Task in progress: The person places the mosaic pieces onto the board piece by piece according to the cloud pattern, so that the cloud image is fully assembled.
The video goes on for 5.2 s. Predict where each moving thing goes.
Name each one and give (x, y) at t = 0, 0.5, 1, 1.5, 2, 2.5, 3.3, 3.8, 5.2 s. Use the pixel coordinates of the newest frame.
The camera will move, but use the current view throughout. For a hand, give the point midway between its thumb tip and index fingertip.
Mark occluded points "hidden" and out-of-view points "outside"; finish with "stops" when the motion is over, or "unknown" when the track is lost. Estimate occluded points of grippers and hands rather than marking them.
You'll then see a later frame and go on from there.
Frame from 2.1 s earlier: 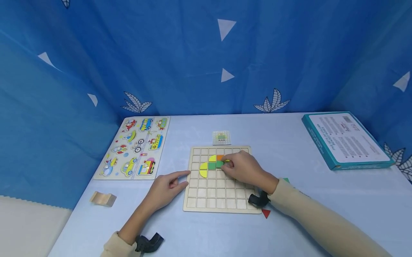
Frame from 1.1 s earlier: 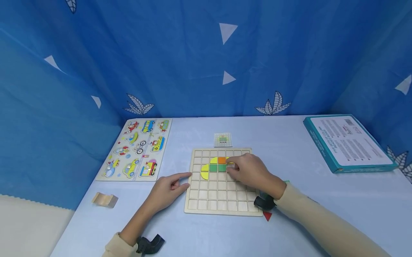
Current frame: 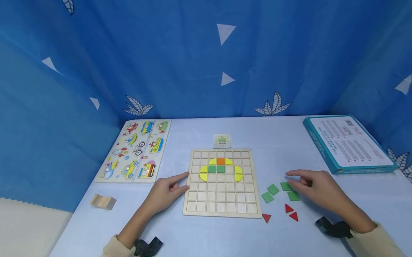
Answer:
green square tile: (286, 186) (286, 186) (285, 186) (284, 188) (285, 187) (286, 187) (270, 182) (251, 179) (229, 169)
right hand: (289, 181) (293, 188) (289, 189) (285, 192) (288, 192) (289, 192) (270, 186) (252, 183) (228, 172)

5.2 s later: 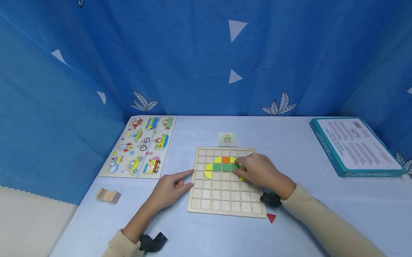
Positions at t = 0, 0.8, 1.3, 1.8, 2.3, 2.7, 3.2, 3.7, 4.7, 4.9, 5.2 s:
green square tile: hidden hidden (300, 199) (300, 199) (300, 197) (300, 197) (300, 197) (300, 197) (299, 195) (296, 193) (286, 191)
right hand: (234, 171) (251, 166) (275, 180) (297, 193) (302, 203) (303, 202) (303, 202) (302, 202) (301, 201) (298, 198) (287, 197)

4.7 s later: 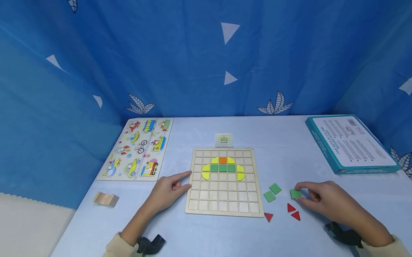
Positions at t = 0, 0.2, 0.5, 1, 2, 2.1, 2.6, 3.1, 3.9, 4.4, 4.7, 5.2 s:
green square tile: (295, 193) (292, 192) (282, 190) (263, 184) (236, 178) (235, 177) stops
right hand: (298, 199) (295, 197) (283, 195) (263, 188) (235, 182) (234, 182) (232, 181) (232, 180) (242, 175) (262, 185) (277, 191) (278, 190)

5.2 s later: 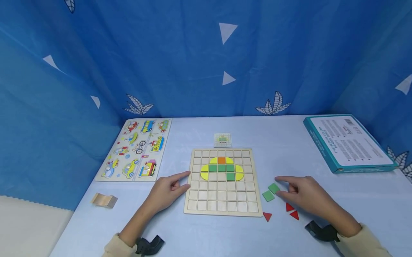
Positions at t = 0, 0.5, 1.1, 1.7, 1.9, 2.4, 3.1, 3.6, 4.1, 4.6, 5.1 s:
green square tile: (274, 188) (273, 188) (271, 189) (268, 187) (262, 185) (239, 176) (224, 175) stops
right hand: (276, 190) (274, 191) (274, 193) (271, 191) (264, 188) (241, 179) (225, 179) (223, 179) (222, 179) (221, 180) (241, 164)

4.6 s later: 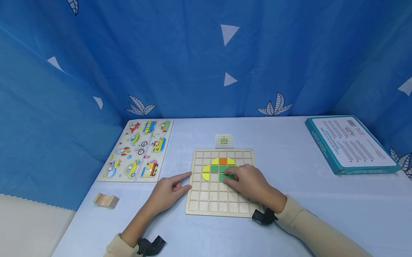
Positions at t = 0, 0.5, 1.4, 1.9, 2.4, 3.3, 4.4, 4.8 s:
green square tile: (267, 199) (267, 199) (267, 199) (267, 198) (269, 193) (266, 187) (229, 180) (221, 179)
right hand: (223, 181) (242, 165) (267, 200) (268, 201) (270, 197) (267, 192) (228, 184) (219, 183)

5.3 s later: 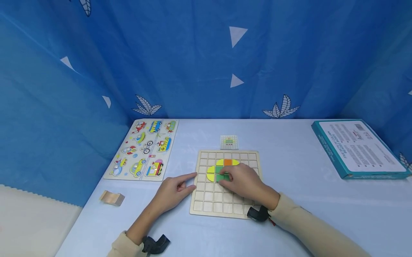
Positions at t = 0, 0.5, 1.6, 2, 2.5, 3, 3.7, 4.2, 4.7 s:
right hand: (218, 182) (218, 182) (251, 178) (280, 195) (282, 215) (271, 224) stops

